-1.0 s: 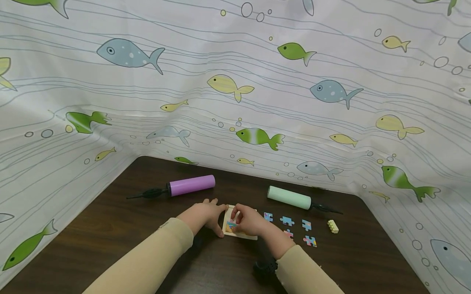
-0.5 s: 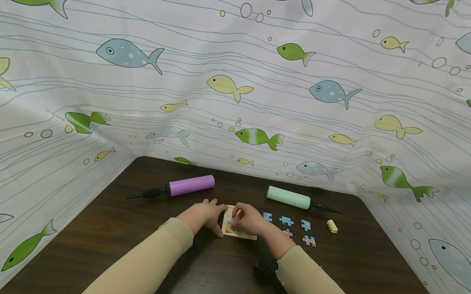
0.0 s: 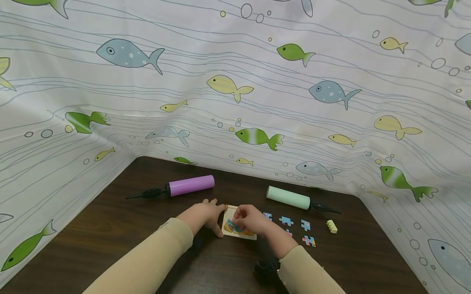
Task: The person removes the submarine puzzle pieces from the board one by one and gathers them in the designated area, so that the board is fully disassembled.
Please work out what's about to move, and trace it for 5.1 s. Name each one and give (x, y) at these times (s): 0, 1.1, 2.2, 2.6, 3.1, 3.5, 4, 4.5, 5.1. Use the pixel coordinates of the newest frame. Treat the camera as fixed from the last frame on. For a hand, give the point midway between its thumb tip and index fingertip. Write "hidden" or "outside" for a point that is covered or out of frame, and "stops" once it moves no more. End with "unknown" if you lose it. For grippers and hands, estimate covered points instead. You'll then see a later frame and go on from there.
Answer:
orange and blue corner puzzle piece: (233, 224) (239, 220) (268, 253) stops
teal edge puzzle piece: (239, 229) (239, 229) (239, 229) (239, 229) (239, 229) (238, 229) (237, 229) (258, 234) (289, 255)
right hand: (229, 223) (237, 217) (266, 244) (253, 235) (236, 230) (235, 232) (236, 230) (259, 234) (289, 252)

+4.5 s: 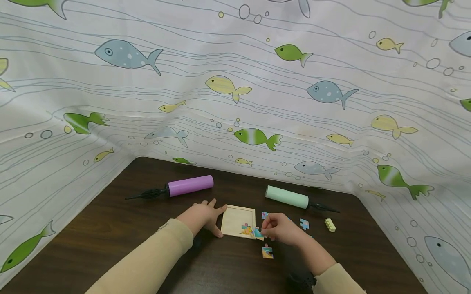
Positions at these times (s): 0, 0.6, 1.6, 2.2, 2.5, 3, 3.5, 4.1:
teal edge puzzle piece: (258, 234) (288, 253) (288, 258) stops
yellow corner puzzle piece: (247, 230) (247, 230) (247, 230) (247, 230) (247, 230) (250, 227) (285, 236) (315, 259)
right hand: (258, 233) (288, 250) (251, 233) (242, 230) (243, 230) (249, 222) (284, 231) (315, 252)

